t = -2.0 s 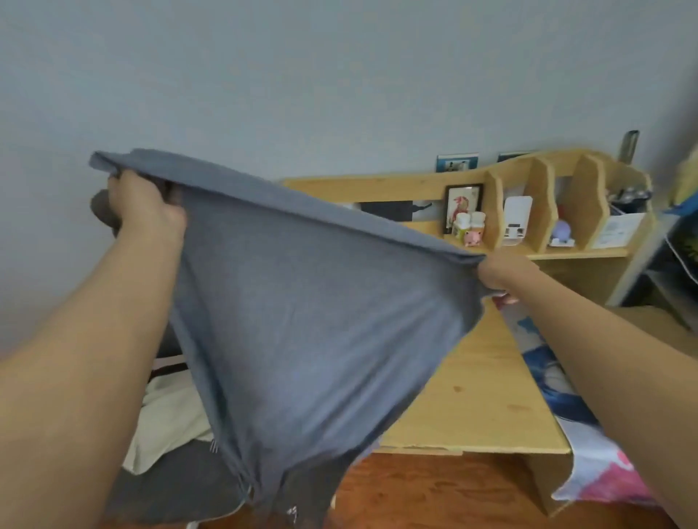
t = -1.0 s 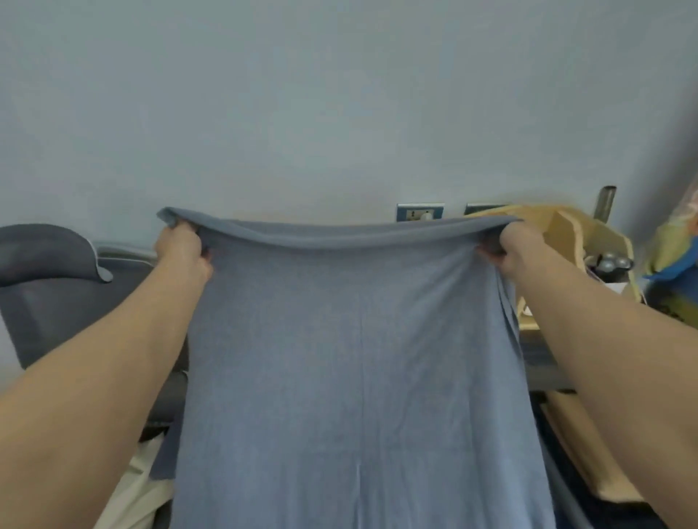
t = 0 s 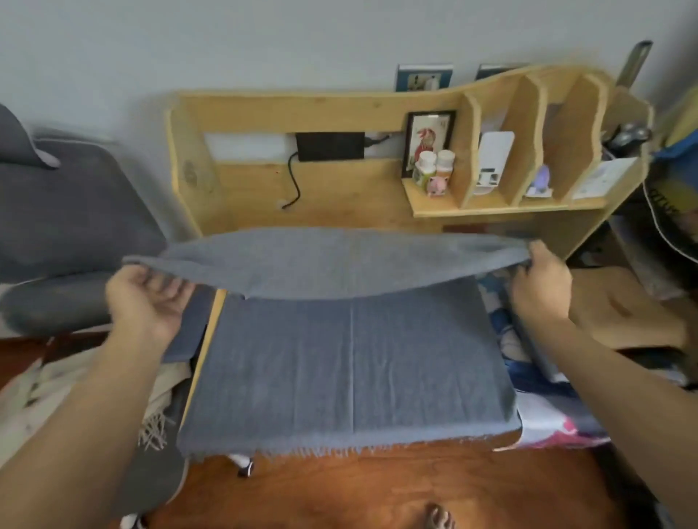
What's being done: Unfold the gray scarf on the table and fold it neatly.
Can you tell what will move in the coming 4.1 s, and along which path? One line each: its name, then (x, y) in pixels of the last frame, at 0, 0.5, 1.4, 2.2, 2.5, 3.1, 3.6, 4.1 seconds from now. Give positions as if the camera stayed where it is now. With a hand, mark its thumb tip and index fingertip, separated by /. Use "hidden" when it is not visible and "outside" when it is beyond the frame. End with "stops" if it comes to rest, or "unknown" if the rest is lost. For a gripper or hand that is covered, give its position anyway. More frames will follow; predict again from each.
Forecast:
gray fringed scarf: (349, 333) (356, 349) (354, 342) (351, 330) (346, 325) stops
left hand: (161, 267)/(154, 266) (220, 387)/(233, 366) (202, 381)/(208, 359) (312, 308)/(301, 288) (314, 303)/(301, 284) (388, 384)/(386, 357) stops
right hand: (524, 265)/(518, 262) (503, 378)/(501, 368) (525, 380)/(510, 361) (396, 295)/(408, 277) (407, 297)/(412, 286) (488, 355)/(486, 336) (500, 383)/(506, 367) (493, 370)/(493, 374)

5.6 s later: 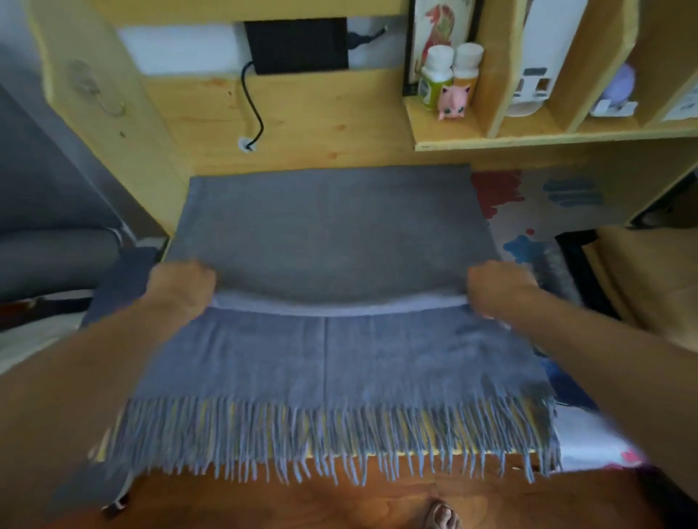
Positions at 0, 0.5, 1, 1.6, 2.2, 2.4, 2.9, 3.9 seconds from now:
gray fringed scarf: (329, 305) (325, 300) (325, 300) (325, 300) (325, 300) (335, 297) (338, 297) (327, 286)
left hand: (196, 291)/(196, 287) (234, 384)/(225, 372) (211, 465)/(180, 432) outside/(329, 528) (512, 486)/(526, 486) (504, 474)/(523, 484) (476, 460)/(489, 458) (326, 341)/(323, 341)
right hand: (481, 285)/(478, 275) (482, 370)/(480, 355) (508, 433)/(534, 406) (596, 488)/(600, 474) (606, 433)/(605, 433) (549, 390)/(556, 402) (562, 379)/(557, 379) (627, 264)/(630, 239)

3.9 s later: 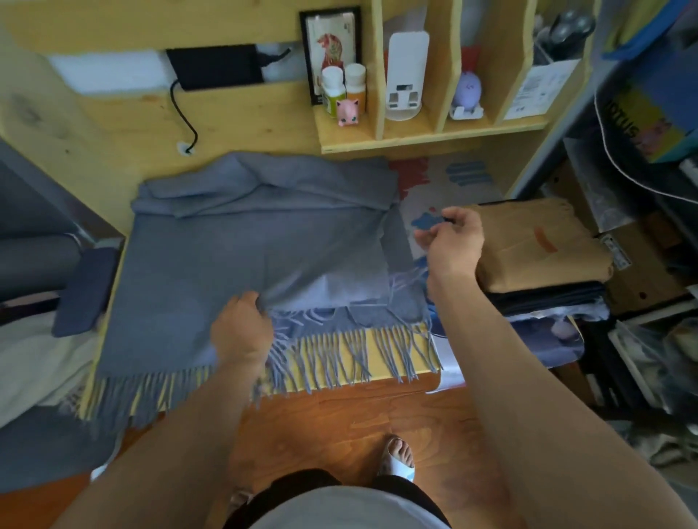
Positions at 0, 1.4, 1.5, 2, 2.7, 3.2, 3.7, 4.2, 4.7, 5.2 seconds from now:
gray fringed scarf: (264, 267) (257, 265) (259, 267) (274, 265) (275, 265) (279, 263) (272, 263) (279, 262) (270, 261) (277, 262)
left hand: (258, 308)/(257, 309) (273, 294)/(274, 284) (248, 289)/(244, 282) (102, 352)/(82, 354) (73, 284)/(93, 285) (119, 338)/(128, 324) (94, 297)/(80, 289) (125, 340)/(120, 335) (61, 336)/(70, 331) (112, 332)/(111, 330)
right hand: (449, 234)/(446, 217) (413, 234)/(420, 245) (418, 248)/(425, 252) (428, 312)/(421, 301) (386, 236)/(387, 247) (405, 282)/(404, 279) (411, 243)/(409, 238) (403, 288)/(423, 289) (419, 270)/(425, 276) (413, 276)/(428, 282)

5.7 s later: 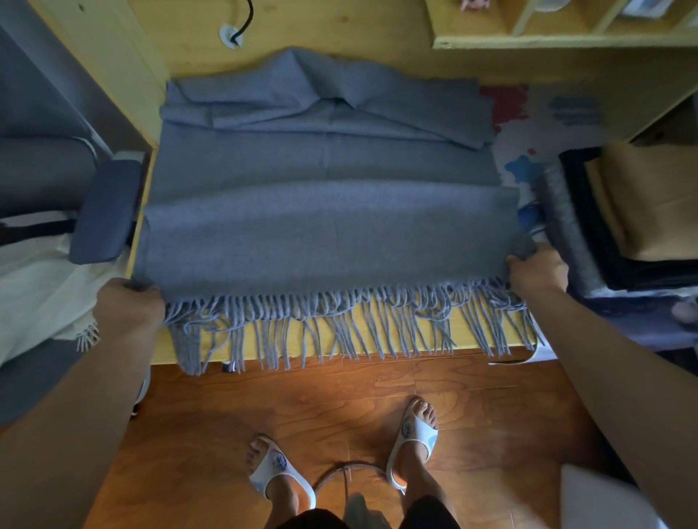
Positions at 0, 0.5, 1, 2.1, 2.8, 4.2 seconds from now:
gray fringed scarf: (329, 202) (333, 203) (331, 211) (332, 229) (328, 229) (331, 216)
left hand: (147, 294)/(145, 299) (153, 271)/(128, 295) (126, 293)/(126, 301) (149, 325)/(121, 309) (122, 302)/(117, 312) (314, 260)/(324, 257)
right hand: (509, 258)/(527, 257) (503, 261)/(540, 270) (513, 275)/(520, 276) (524, 313)/(533, 312) (515, 310)/(523, 309) (368, 259)/(377, 243)

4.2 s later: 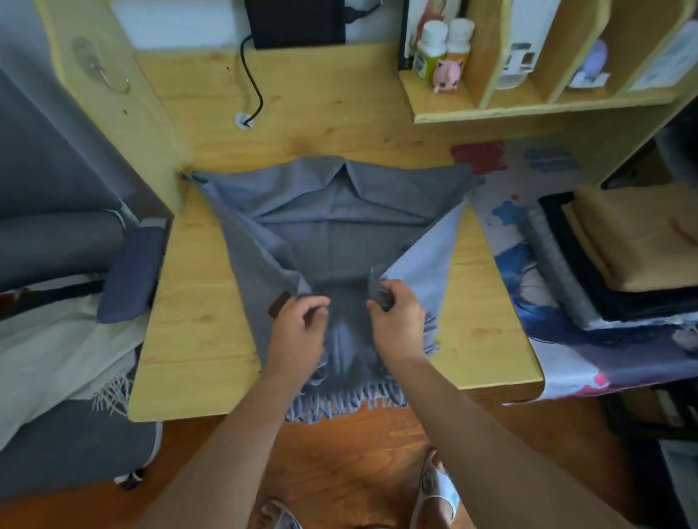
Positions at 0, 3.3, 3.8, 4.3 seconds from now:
gray fringed scarf: (336, 267) hidden outside (288, 320)

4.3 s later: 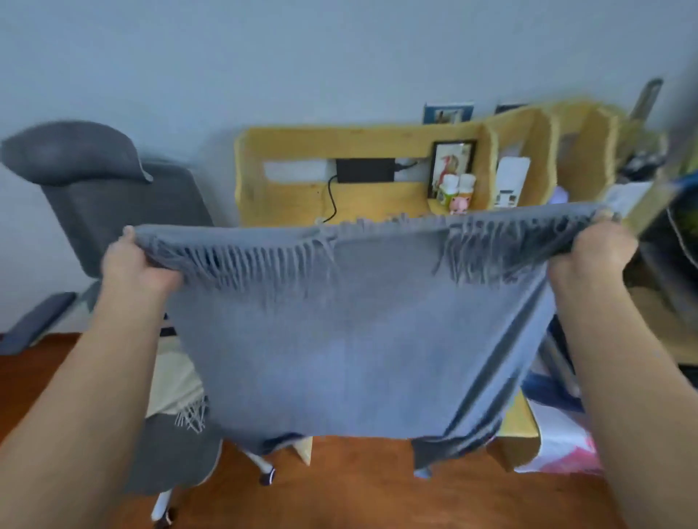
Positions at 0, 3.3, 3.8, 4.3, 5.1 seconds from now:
gray fringed scarf: (360, 327) (367, 309) (363, 315) (365, 320) (364, 331)
left hand: (135, 226)/(158, 228) (221, 359)/(219, 356) (218, 368)/(216, 371) (219, 406)/(218, 417) (327, 402)/(317, 387)
right hand: (585, 217)/(576, 214) (526, 358)/(538, 361) unknown

